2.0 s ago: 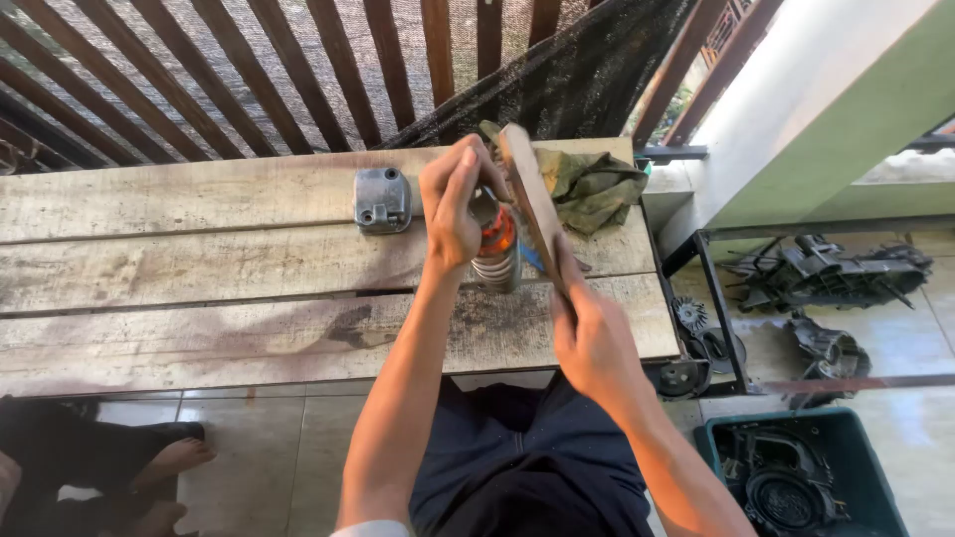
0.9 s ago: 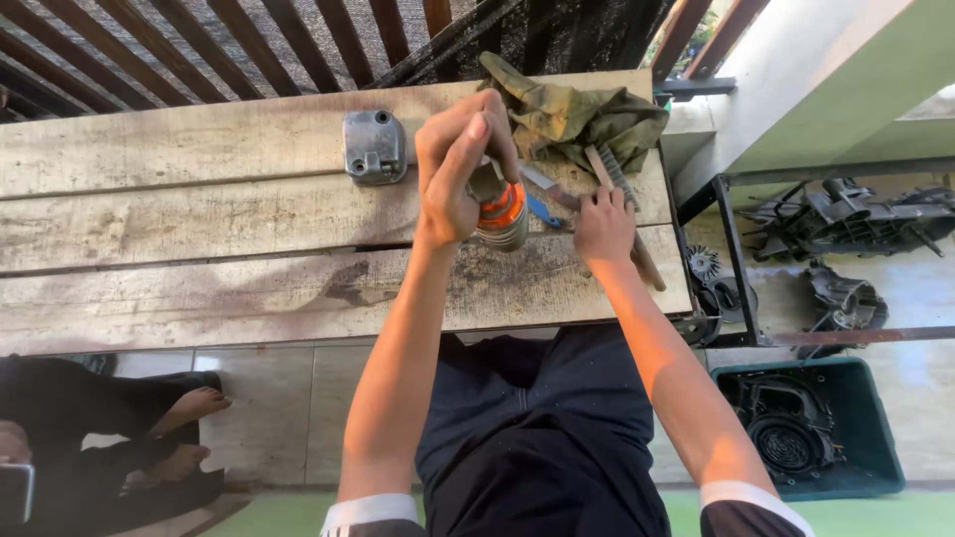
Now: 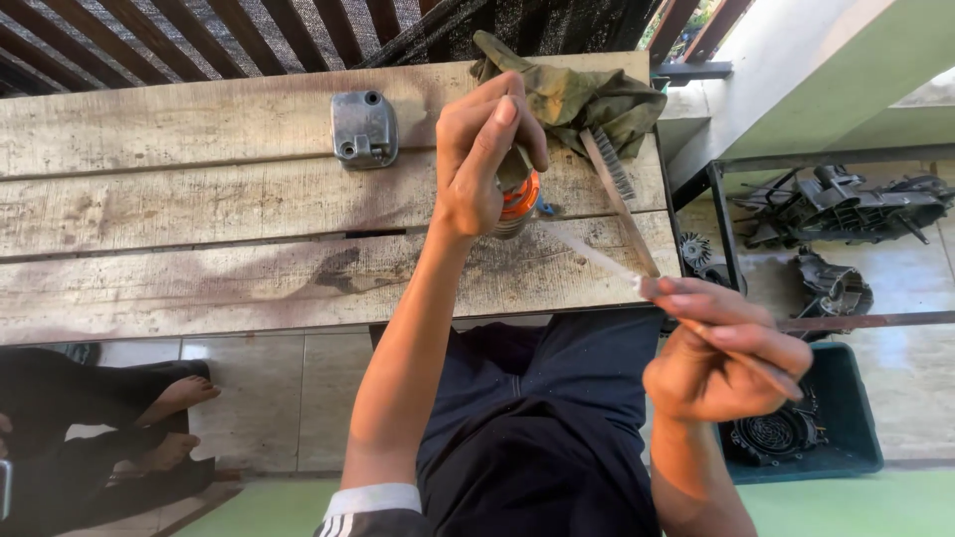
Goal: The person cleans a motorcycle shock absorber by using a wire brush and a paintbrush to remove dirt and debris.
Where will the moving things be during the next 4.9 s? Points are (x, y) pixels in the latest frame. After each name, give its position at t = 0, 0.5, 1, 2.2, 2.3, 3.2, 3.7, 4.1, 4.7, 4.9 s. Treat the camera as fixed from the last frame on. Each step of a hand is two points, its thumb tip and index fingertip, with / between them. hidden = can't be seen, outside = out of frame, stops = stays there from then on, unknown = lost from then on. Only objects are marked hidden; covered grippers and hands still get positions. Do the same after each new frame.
shock absorber with orange collar: (515, 191) (511, 191) (513, 192) (511, 193) (512, 193) (513, 189) (552, 171) (552, 179) (527, 173) (536, 167)
wooden-handled wire brush: (619, 198) (619, 198) (619, 198) (619, 198) (619, 198) (622, 198) (615, 231) (594, 134) (570, 228) (569, 151)
knife with brown handle: (654, 289) (619, 263) (611, 262) (608, 268) (604, 265) (581, 216) stops
left hand: (505, 108)/(532, 157) (499, 109)/(532, 159) (500, 109)/(532, 159) (494, 108)/(530, 157) (496, 110)/(531, 157) (494, 101)/(524, 150) (543, 77)/(569, 124) (537, 83)/(568, 130) (502, 70)/(538, 113) (525, 60)/(558, 123)
right hand: (706, 309)/(740, 321) (654, 284)/(684, 297) (649, 275)/(670, 298) (643, 288)/(668, 301) (643, 283)/(667, 296) (627, 244)/(652, 210) (626, 310)/(638, 251) (613, 208)/(625, 148) (569, 329)/(588, 261) (566, 257)/(581, 183)

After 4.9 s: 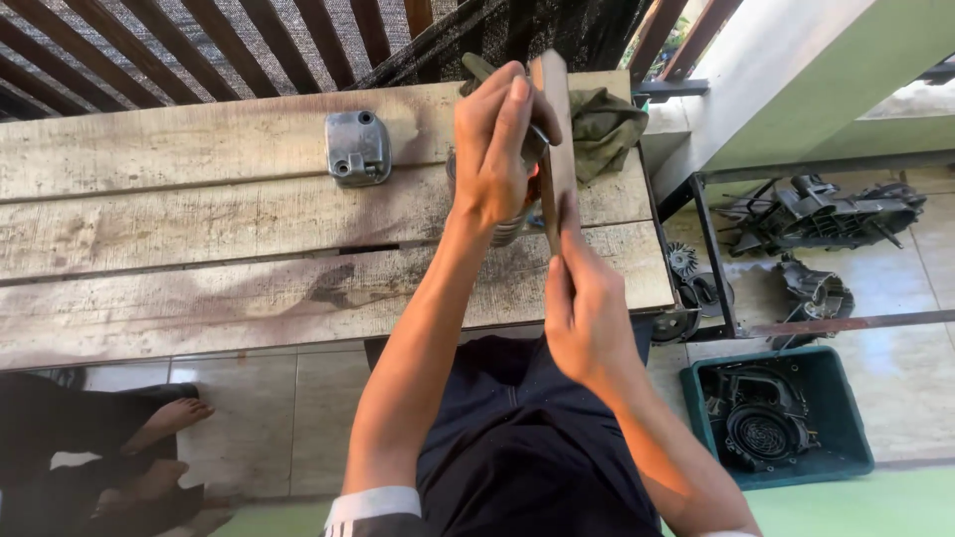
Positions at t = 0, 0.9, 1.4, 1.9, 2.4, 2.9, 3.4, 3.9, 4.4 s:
shock absorber with orange collar: (528, 176) (510, 165) (507, 147) (510, 149) (493, 159) (505, 165) (533, 164) (512, 158) (500, 161)
wooden-handled wire brush: (558, 161) (602, 269) (518, 251) (557, 222) (565, 219) (536, 140) (552, 126) (547, 179) (547, 212)
left hand: (516, 79)/(547, 136) (470, 51)/(510, 87) (481, 23)/(482, 25) (487, 31)/(497, 60) (458, 62)/(479, 92) (485, 79)/(502, 112) (519, 75)/(536, 109) (479, 49)/(504, 81) (465, 57)/(497, 91)
right hand: (559, 259)/(570, 190) (617, 352)/(619, 294) (559, 322)/(550, 267) (631, 280)/(598, 239) (592, 322)/(595, 261) (548, 259)/(553, 194) (562, 228)/(566, 160) (552, 289)/(567, 218) (556, 321)/(572, 258)

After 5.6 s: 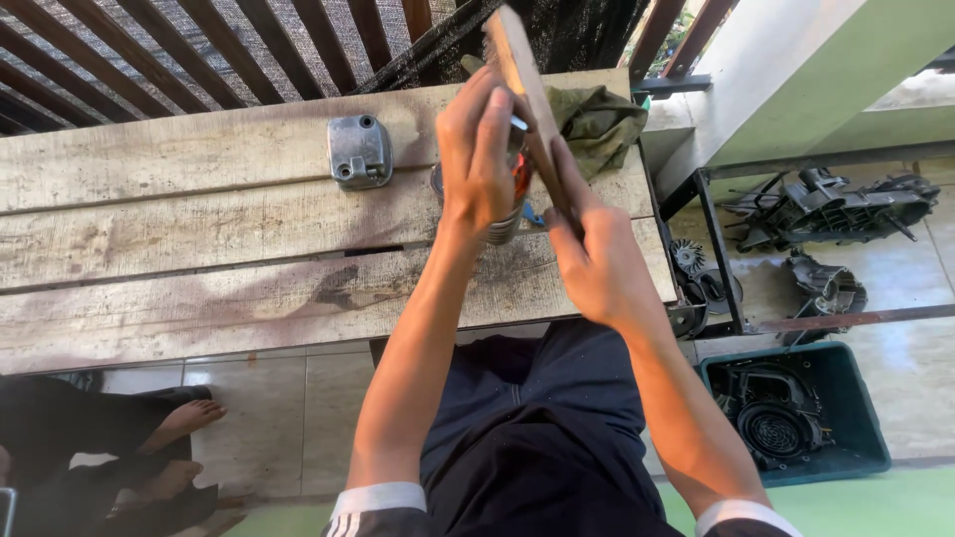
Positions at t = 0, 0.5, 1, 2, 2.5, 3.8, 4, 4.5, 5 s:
shock absorber with orange collar: (518, 176) (549, 192) (539, 181) (490, 188) (486, 185) (467, 188) (466, 204) (491, 219) (496, 217)
wooden-handled wire brush: (536, 119) (553, 117) (554, 117) (519, 122) (524, 141) (548, 158) (568, 180) (553, 130) (542, 153)
left hand: (497, 93)/(518, 121) (542, 118)/(548, 138) (529, 95)/(540, 121) (461, 106)/(488, 145) (460, 106)/(486, 139) (440, 108)/(468, 151) (439, 130)/(467, 175) (496, 155)/(511, 192) (495, 150)/(512, 191)
right hand: (553, 215)/(557, 140) (567, 221)/(571, 133) (563, 222)/(566, 132) (546, 221)/(550, 156) (539, 251)/(551, 183) (551, 228)/(567, 182) (561, 256)/(582, 204) (514, 220)/(571, 153) (531, 252)/(559, 177)

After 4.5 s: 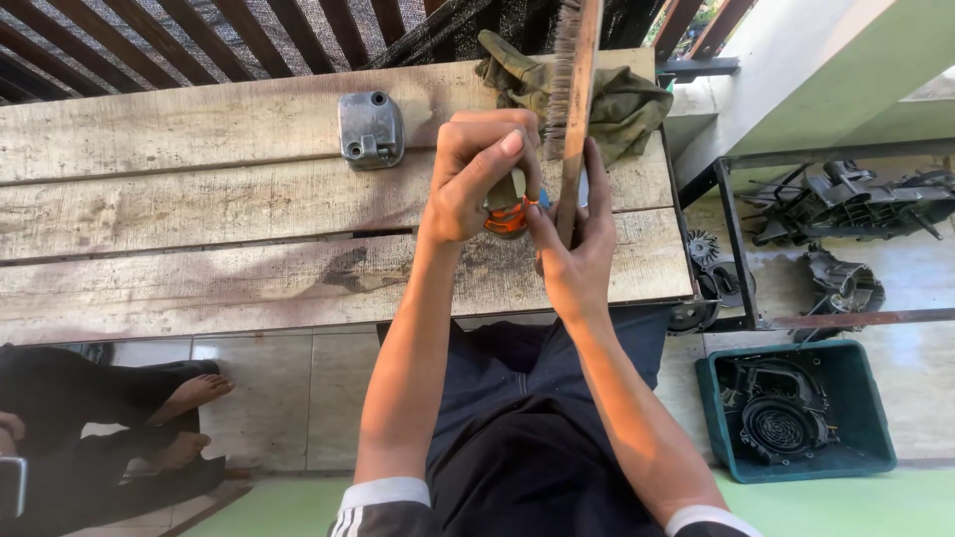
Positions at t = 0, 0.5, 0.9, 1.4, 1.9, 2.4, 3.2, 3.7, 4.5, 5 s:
shock absorber with orange collar: (506, 212) (511, 209) (511, 208) (523, 169) (536, 182) (530, 164) (537, 213) (520, 200) (535, 214) (533, 212)
wooden-handled wire brush: (575, 116) (561, 140) (558, 122) (572, 208) (573, 124) (642, 249) (580, 192) (551, 178) (562, 103) (593, 245)
left hand: (514, 144)/(528, 184) (513, 139)/(529, 182) (513, 136)/(527, 177) (502, 81)/(525, 114) (527, 92)/(544, 132) (548, 76)/(534, 96) (566, 92)/(541, 131) (513, 68)/(514, 103) (553, 97)/(547, 136) (547, 79)/(549, 121)
right hand: (529, 211)/(592, 142) (544, 245)/(578, 166) (523, 226)/(574, 151) (562, 310)/(593, 244) (569, 238)/(594, 167) (636, 315)/(628, 302) (573, 296)/(601, 222) (561, 285)/(576, 211) (561, 206)/(575, 124) (602, 344)/(620, 284)

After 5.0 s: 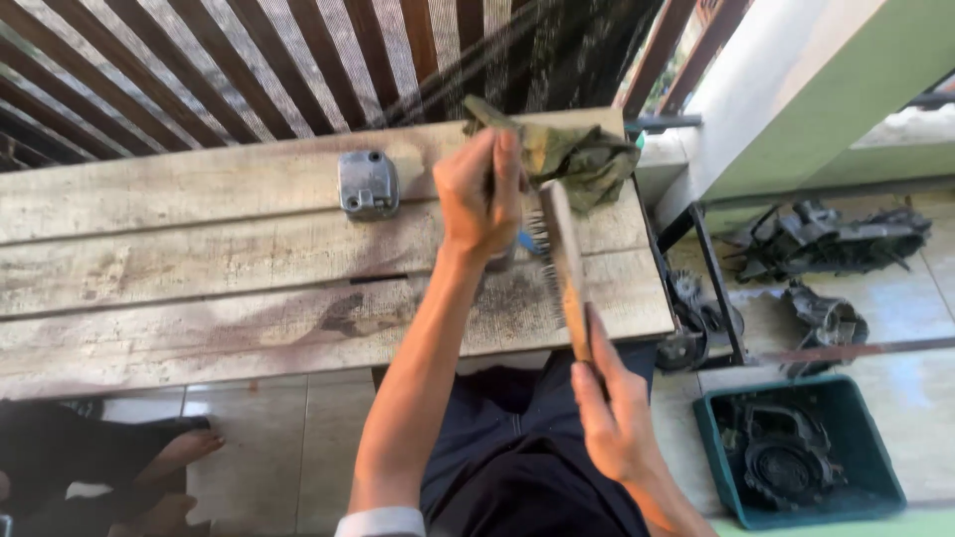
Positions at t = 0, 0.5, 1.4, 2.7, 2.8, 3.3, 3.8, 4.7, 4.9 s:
shock absorber with orange collar: (504, 246) (504, 251) (492, 246) (488, 243) (487, 228) (499, 252) (489, 239) (486, 230) (485, 224)
wooden-handled wire brush: (566, 276) (525, 172) (506, 129) (532, 242) (543, 275) (520, 152) (555, 311) (529, 250) (568, 305)
left hand: (506, 133)/(513, 167) (517, 152)/(514, 187) (485, 144)/(493, 175) (486, 120)/(494, 152) (473, 115)/(486, 163) (505, 136)/(512, 174) (479, 116)/(490, 156) (453, 116)/(477, 162) (451, 119)/(472, 163)
right hand: (581, 369)/(594, 311) (536, 245)/(538, 184) (534, 199)/(535, 135) (548, 331)/(558, 269) (562, 355)/(574, 297) (544, 224)/(550, 158) (577, 382)/(585, 323) (546, 346)/(558, 283) (585, 380)/(592, 317)

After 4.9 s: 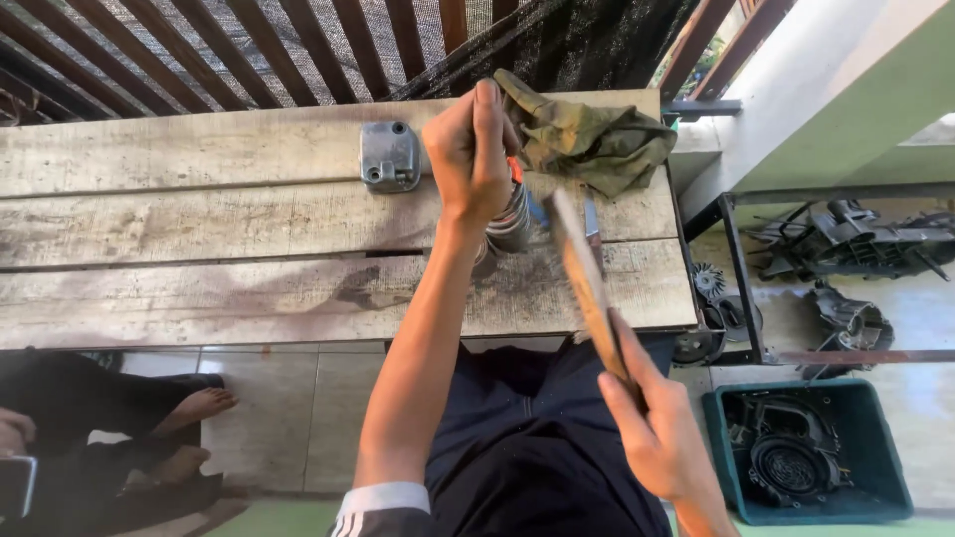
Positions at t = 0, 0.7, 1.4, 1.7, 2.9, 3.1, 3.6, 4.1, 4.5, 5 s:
shock absorber with orange collar: (510, 201) (519, 218) (517, 222) (513, 207) (519, 195) (519, 216) (516, 209) (517, 208) (520, 228) (505, 181)
wooden-handled wire brush: (588, 291) (562, 208) (552, 124) (559, 213) (591, 263) (560, 188) (555, 192) (562, 207) (561, 91) (585, 242)
left hand: (484, 85)/(501, 134) (517, 85)/(528, 126) (536, 94)/(540, 134) (519, 76)/(529, 117) (504, 78)/(516, 121) (521, 85)/(529, 128) (505, 81)/(515, 125) (509, 71)/(522, 113) (531, 94)/(537, 130) (473, 58)/(493, 109)
right hand: (600, 369)/(612, 305) (575, 304)/(589, 239) (573, 211)/(578, 146) (568, 313)/(586, 250) (600, 349)/(618, 293) (568, 277)/(581, 216) (569, 284)/(582, 220) (577, 292)/(590, 233) (580, 191)/(590, 121) (602, 340)/(614, 279)

